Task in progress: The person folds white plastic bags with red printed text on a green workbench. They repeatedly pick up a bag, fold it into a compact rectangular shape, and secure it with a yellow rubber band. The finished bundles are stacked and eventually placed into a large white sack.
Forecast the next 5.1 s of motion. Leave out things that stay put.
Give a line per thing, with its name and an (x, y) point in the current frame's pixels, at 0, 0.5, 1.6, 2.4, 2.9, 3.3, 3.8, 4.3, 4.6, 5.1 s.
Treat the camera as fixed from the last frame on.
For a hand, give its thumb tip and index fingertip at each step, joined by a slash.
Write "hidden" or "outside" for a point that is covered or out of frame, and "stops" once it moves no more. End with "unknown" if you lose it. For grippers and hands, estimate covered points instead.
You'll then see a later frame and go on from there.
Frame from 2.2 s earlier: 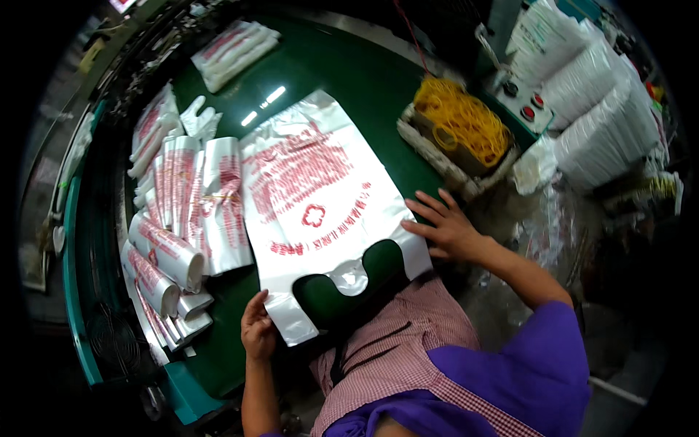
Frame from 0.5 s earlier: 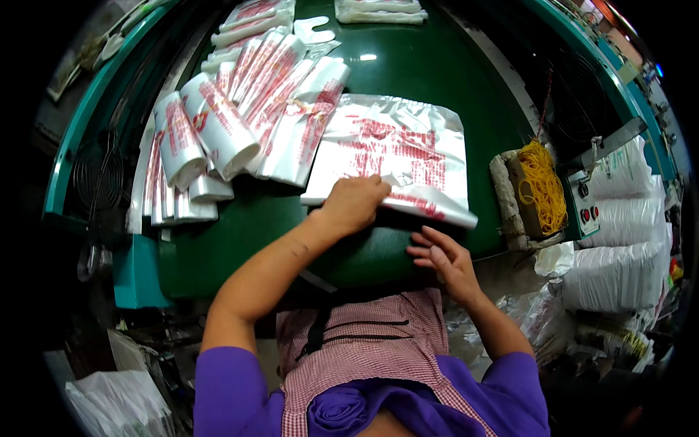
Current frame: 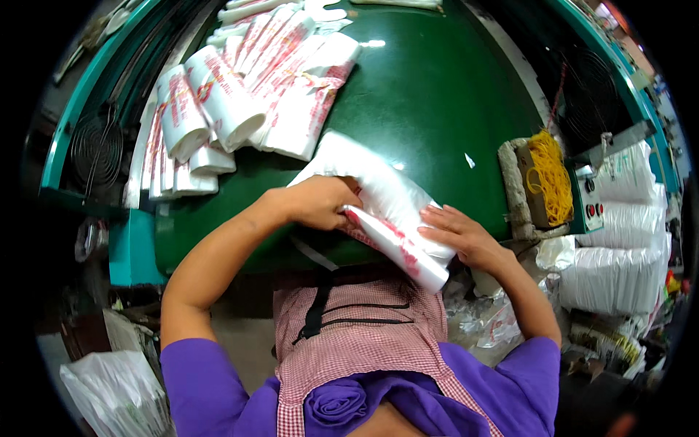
white plastic bag pack with red print: (380, 213) (394, 205) (373, 241) (351, 204) (172, 169) (201, 137) (339, 158) (340, 137) (335, 140) (333, 84)
yellow rubber band: hidden hidden hidden (369, 132) (174, 176) hidden hidden hidden hidden hidden
bunch of folded red-printed bag bundles: (251, 93) (251, 93) (251, 93) (251, 93) (251, 93) (251, 93) (251, 93) (251, 93) (290, 82) (303, 55)
left hand: (340, 225)/(360, 210) (357, 226)/(376, 203) (364, 240)/(364, 216) (340, 202)/(346, 153) (157, 183)/(166, 174) (187, 136)/(189, 136) (327, 151)/(342, 151) (353, 133)/(339, 118) (287, 137)/(266, 117) (310, 82)/(292, 63)
right hand: (454, 241)/(423, 225) (435, 240)/(429, 208) (572, 144)/(573, 148) (461, 152)/(437, 145) (254, 114)/(267, 88) (230, 118)/(243, 103) (400, 149)/(414, 131) (356, 128)/(408, 112) (355, 135)/(403, 114) (340, 69)/(377, 51)

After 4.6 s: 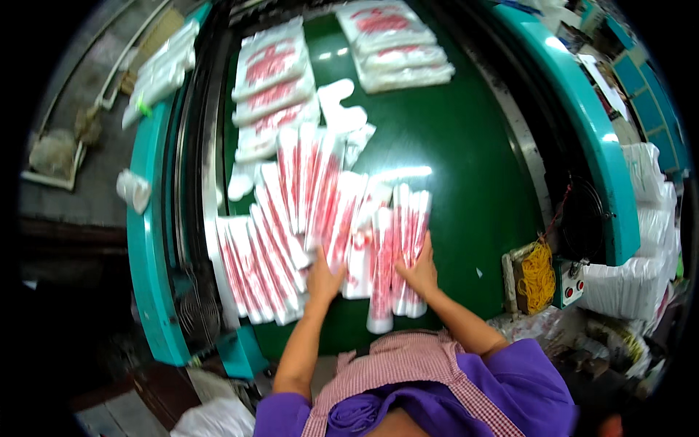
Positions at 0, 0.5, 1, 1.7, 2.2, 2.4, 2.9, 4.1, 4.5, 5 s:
white plastic bag pack with red print: (382, 268) (371, 210) (379, 222) (376, 199) (381, 198) (383, 199) (384, 214) (390, 254) hidden hidden
bunch of folded red-printed bag bundles: (339, 224) (340, 184) (340, 195) (331, 193) (330, 196) (335, 199) (327, 217) (318, 253) (347, 251) (376, 228)
left hand: (345, 265)/(323, 246) (352, 211)/(330, 189) (352, 222)/(327, 189) (346, 200)/(323, 180) (315, 192)/(287, 182) (327, 199)/(303, 190) (326, 221)/(310, 211) (275, 262)/(256, 254) (321, 268)/(308, 269) (400, 292)/(379, 275)
right hand: (397, 264)/(430, 233) (375, 195)/(402, 161) (383, 210)/(409, 171) (374, 178)/(405, 142) (374, 175)/(403, 141) (375, 179)/(399, 142) (373, 201)/(390, 164) (381, 235)/(400, 198) (387, 218)/(393, 176) (391, 189)/(381, 156)

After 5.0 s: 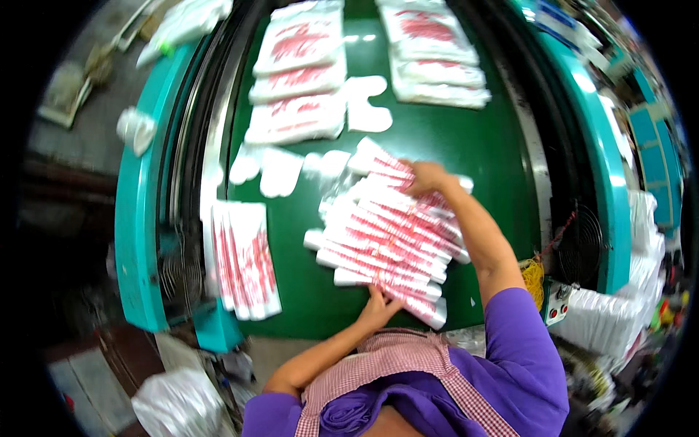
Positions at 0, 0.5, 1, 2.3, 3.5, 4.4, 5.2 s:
bunch of folded red-printed bag bundles: (391, 235) (388, 262) (389, 248) (390, 252) (372, 282) (364, 267) (277, 310)
left hand: (403, 301)/(380, 280) (336, 203)/(333, 186) (314, 214)/(318, 200) (358, 334)/(357, 328) (333, 281)/(321, 232) (321, 283)/(307, 255) (277, 372)/(252, 377)
right hand: (407, 197)/(400, 162) (412, 216)/(407, 188) (461, 222)/(459, 206) (364, 183)/(370, 165) (414, 299)/(452, 275) (431, 275)/(451, 251) (308, 248)/(286, 211)

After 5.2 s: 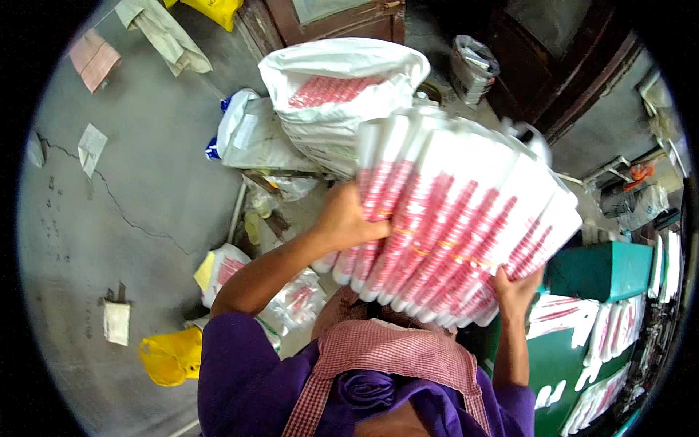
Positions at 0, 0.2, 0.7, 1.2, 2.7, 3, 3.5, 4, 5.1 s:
bunch of folded red-printed bag bundles: (448, 224) (455, 252) (416, 195) (410, 142) (364, 129) (378, 159) (385, 133) (387, 113) (387, 113)
large white sack: (339, 98) (339, 98) (339, 98) (339, 98) (339, 98) (407, 118) (394, 140) (394, 130) (404, 145)
left hand: (388, 215)/(379, 189) (365, 236)/(351, 205) (369, 181)/(372, 161) (355, 135)/(354, 123) (372, 116)/(379, 108) (353, 153)/(353, 146) (331, 171)/(320, 155) (305, 136)/(290, 100) (418, 151)/(428, 147)
right hand: (496, 257)/(524, 236) (487, 238)/(511, 198) (453, 205)/(478, 178) (443, 160)/(479, 152) (373, 115)/(380, 116) (383, 123)/(389, 122) (345, 179)/(331, 164) (414, 131)/(414, 120) (442, 160)/(445, 173)

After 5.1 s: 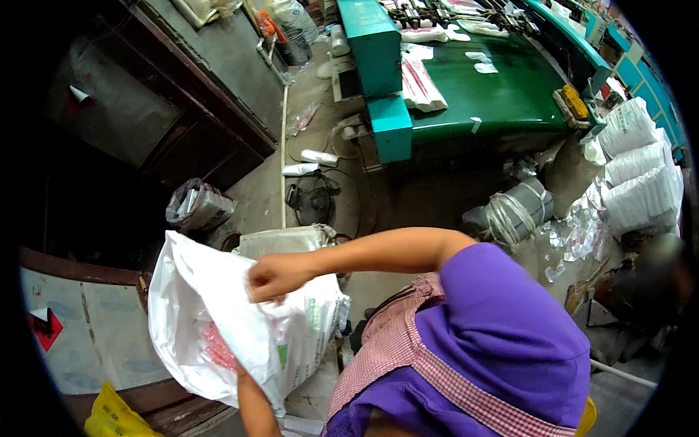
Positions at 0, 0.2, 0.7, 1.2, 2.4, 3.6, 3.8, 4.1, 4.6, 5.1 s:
large white sack: (242, 322) (248, 322) (265, 288) stops
white plastic handle cutout scraps: (457, 34) (457, 34) (457, 34) (457, 34) (461, 40) (623, 150) (604, 145) hidden hidden hidden
left hand: (247, 309)/(242, 299) (195, 359)/(186, 352) (396, 183)/(388, 162) (439, 110)/(430, 92) (414, 93)/(395, 74) (413, 101)/(400, 83) (440, 95)/(429, 76) (457, 86)/(440, 75) (427, 49)/(425, 63) (430, 44)/(425, 47)
right hand: (259, 296)/(270, 291) (416, 238)/(410, 228) (473, 163)/(470, 142) (472, 130)/(475, 115) (464, 49)/(463, 46) (624, 159)/(624, 159) (599, 164)/(602, 160) (601, 175)/(604, 171) (543, 96)/(541, 93) (422, 20)/(409, 7)

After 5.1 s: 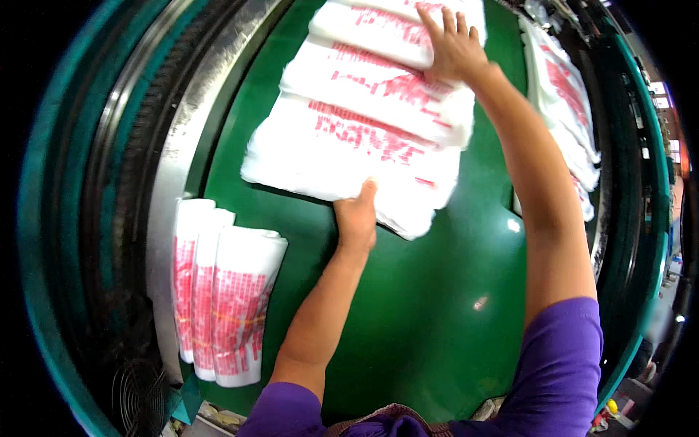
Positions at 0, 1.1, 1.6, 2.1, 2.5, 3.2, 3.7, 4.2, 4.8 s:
stack of flat red-printed white bags: (371, 109) (425, 338) (460, 192) (448, 192) (448, 192) (448, 192) (448, 192) (448, 192) hidden
stack of flat red-printed white bags: (560, 109) (560, 109) (560, 109) (545, 168) (541, 176) (543, 249) (468, 412) (451, 314) (476, 268)
left hand: (374, 179)/(363, 164) (420, 331)/(431, 275) (405, 180)/(402, 144) (380, 195)/(381, 165) (473, 269)/(482, 234) (538, 321)/(528, 297) (472, 430)/(472, 400) (396, 313)/(357, 244) (454, 231)/(431, 170)
right hand: (433, 65)/(424, 14) (414, 316)/(411, 296) (513, 103)/(503, 103) (547, 147)/(559, 115) (550, 166)/(549, 144) (533, 276)/(526, 270) (464, 381)/(453, 367) (495, 306)/(538, 286) (523, 244)/(556, 232)

